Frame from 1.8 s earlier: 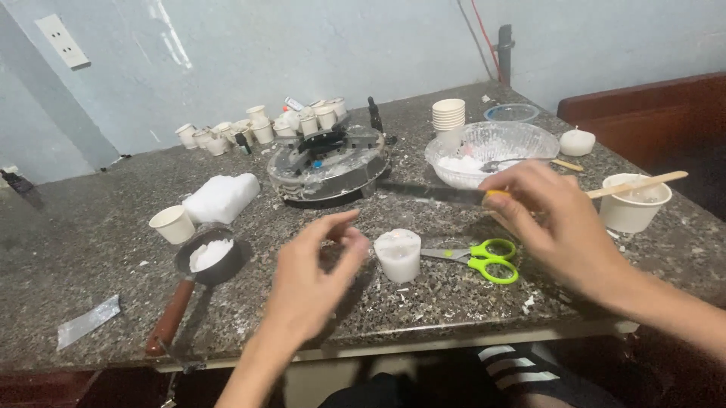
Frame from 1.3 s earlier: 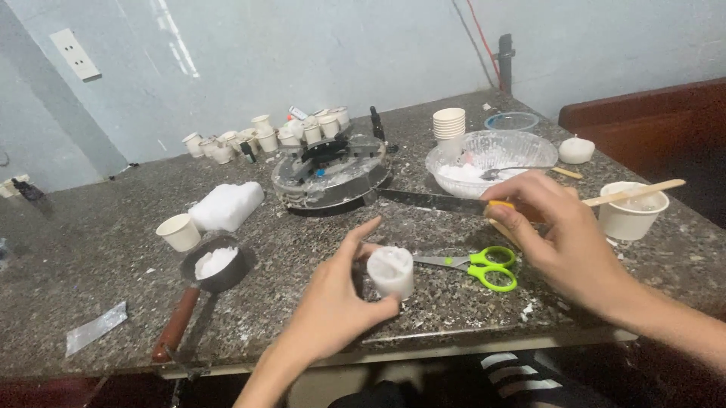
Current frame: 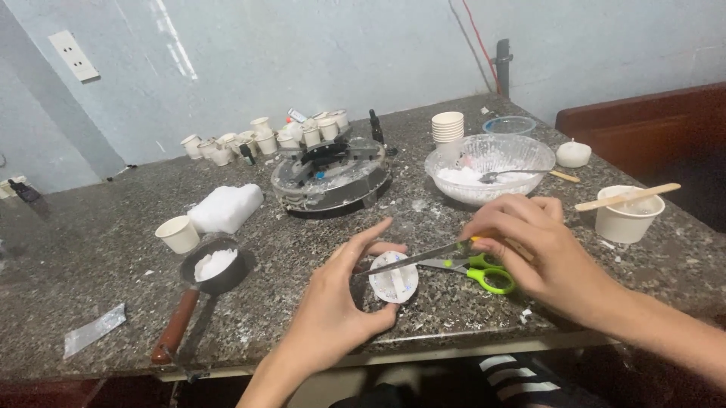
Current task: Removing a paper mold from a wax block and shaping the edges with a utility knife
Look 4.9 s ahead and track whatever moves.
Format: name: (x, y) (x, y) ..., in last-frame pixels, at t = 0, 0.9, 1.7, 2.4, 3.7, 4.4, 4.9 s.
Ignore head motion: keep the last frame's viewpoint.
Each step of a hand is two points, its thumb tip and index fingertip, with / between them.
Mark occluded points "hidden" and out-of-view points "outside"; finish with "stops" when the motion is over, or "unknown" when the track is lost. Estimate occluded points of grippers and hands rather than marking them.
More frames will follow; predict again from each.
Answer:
yellow-handled knife: (456, 247) (459, 240) (459, 240) (460, 242) (455, 263) stops
left hand: (393, 307)/(393, 220) (393, 306)/(393, 222) (396, 306)/(390, 221) (403, 305)/(391, 220) (402, 303)/(348, 204) (337, 276)/(381, 233) (391, 282)/(382, 239)
right hand: (477, 248)/(463, 244) (482, 242)/(470, 238) (482, 243)/(468, 237) (481, 247)/(468, 240) (468, 276)/(464, 264) (466, 277)/(463, 262) (465, 280)/(453, 258)

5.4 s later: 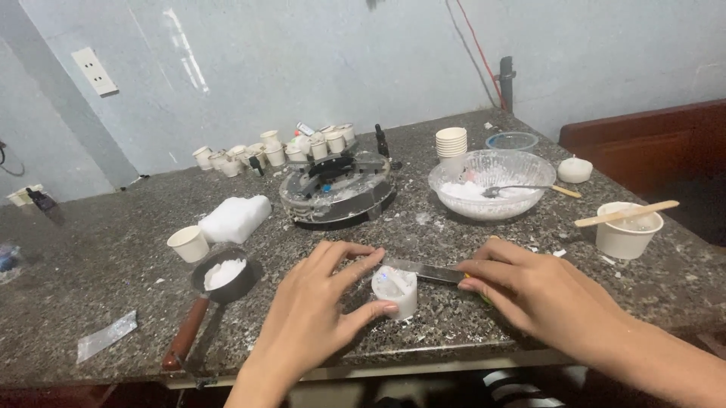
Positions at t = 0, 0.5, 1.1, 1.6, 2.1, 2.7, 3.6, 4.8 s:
yellow-handled knife: (456, 277) (455, 277) (456, 278) (455, 279) (454, 282) (456, 288) stops
left hand: (396, 309)/(385, 251) (392, 310)/(384, 251) (399, 310)/(380, 253) (398, 309)/(381, 255) (394, 308)/(381, 257) (405, 311)/(370, 212) (418, 315)/(378, 238) (394, 318)/(378, 283)
right hand: (468, 290)/(456, 272) (467, 291)/(457, 276) (469, 294)/(451, 272) (471, 294)/(454, 272) (468, 297)/(457, 277) (467, 303)/(457, 290) (466, 311)/(457, 280) (466, 306)/(448, 288)

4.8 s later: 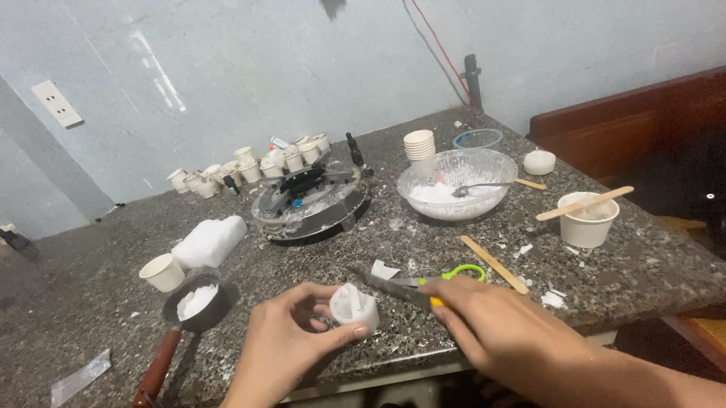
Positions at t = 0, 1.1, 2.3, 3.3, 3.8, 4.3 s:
yellow-handled knife: (424, 299) (414, 317) (412, 317) (412, 326) (410, 322) (420, 295)
left hand: (366, 333)/(350, 298) (369, 327)/(340, 299) (376, 327)/(354, 293) (374, 325)/(352, 293) (359, 325)/(349, 281) (343, 346)/(343, 289)
right hand: (438, 312)/(421, 295) (430, 334)/(408, 306) (428, 340)/(407, 307) (460, 367)/(416, 321) (469, 363)/(412, 310) (434, 310)/(411, 285)

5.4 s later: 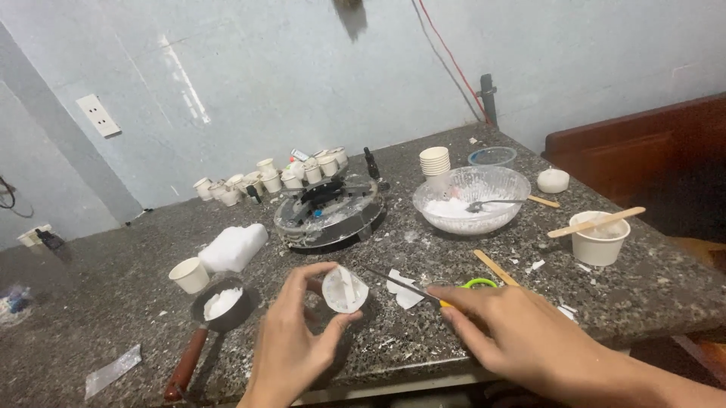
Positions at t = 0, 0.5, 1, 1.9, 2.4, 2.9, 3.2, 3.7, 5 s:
small white cylindrical wax block: (345, 290) (367, 316) (366, 317) (378, 321) (375, 317) (366, 321) (368, 321) (370, 321) (381, 328)
yellow-handled knife: (433, 299) (435, 287) (431, 289) (429, 290) (429, 292) (424, 318) (424, 335) (425, 333) (438, 283)
left hand: (359, 318)/(334, 270) (372, 340)/(364, 275) (374, 337)/(360, 263) (383, 355)/(370, 272) (381, 351)/(361, 271) (373, 347)/(358, 300) (369, 344)/(354, 330) (329, 317)/(340, 303) (381, 357)/(382, 311)
right hand: (447, 315)/(426, 291) (448, 305)/(429, 275) (445, 306)/(429, 275) (443, 309)/(429, 282) (443, 311)/(427, 284) (441, 342)/(427, 319) (444, 352)/(432, 333) (441, 349)/(429, 330) (447, 299)/(441, 308)

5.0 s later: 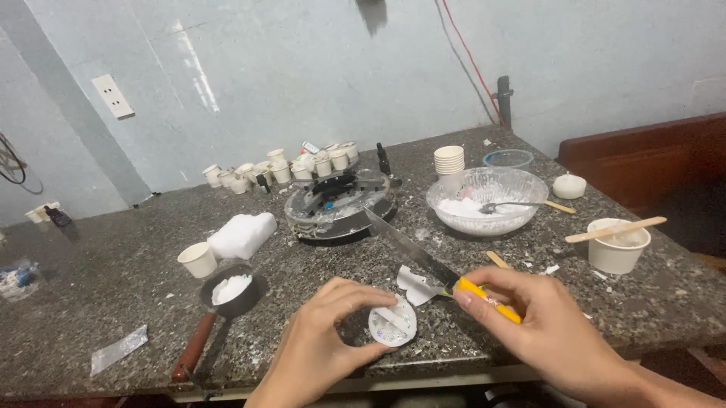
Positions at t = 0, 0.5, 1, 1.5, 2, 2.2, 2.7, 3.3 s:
small white cylindrical wax block: (392, 322) (389, 319) (378, 307) stops
yellow-handled knife: (451, 280) (449, 282) (441, 297) (432, 329) (432, 328) (433, 326) (435, 318) (435, 305)
left hand: (390, 351)/(395, 305) (393, 349)/(389, 300) (392, 338)/(373, 293) (284, 267)/(292, 246) (349, 291)/(352, 281) (352, 294)/(354, 284) (356, 297)/(355, 286) (356, 299)/(358, 292)
right hand: (460, 297)/(453, 306) (460, 300)/(454, 307) (460, 315)/(451, 314) (452, 343)/(438, 325) (452, 341)/(437, 324) (453, 339)/(437, 322) (455, 330)/(433, 315) (459, 319)/(433, 295)

